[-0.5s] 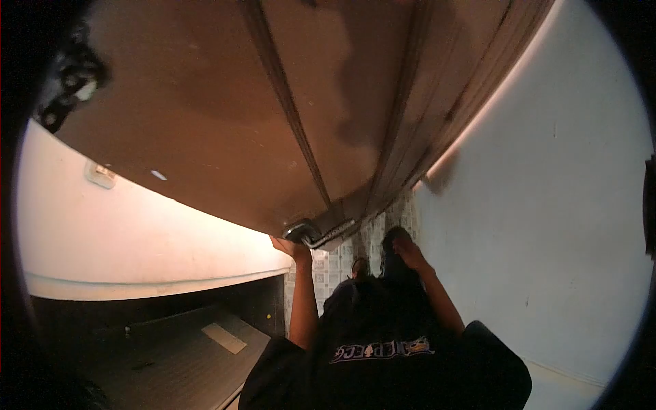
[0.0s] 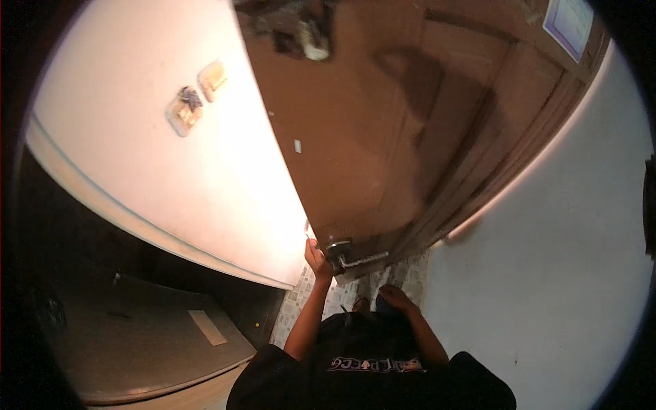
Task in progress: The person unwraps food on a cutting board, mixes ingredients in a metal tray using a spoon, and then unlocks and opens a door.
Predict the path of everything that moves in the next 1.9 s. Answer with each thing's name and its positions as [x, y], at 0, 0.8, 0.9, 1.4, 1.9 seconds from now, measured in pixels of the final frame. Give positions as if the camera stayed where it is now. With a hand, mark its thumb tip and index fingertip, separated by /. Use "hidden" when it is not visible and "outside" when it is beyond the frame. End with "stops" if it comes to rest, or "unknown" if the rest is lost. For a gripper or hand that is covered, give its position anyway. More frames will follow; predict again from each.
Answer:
brown wooden door: [410, 123] [483, 157] [508, 190] [511, 244] [503, 224]
metal spoon: [308, 232] [338, 260] [344, 269] [349, 260] [347, 173]
left hand: [312, 241]/[321, 244] [333, 269]/[338, 276] [340, 278]/[344, 284] [343, 266]/[350, 269] [344, 179]/[349, 181]
right hand: [379, 290]/[380, 288] [340, 304]/[355, 287] [342, 309]/[360, 295] [369, 327]/[374, 324] [382, 308]/[381, 310]

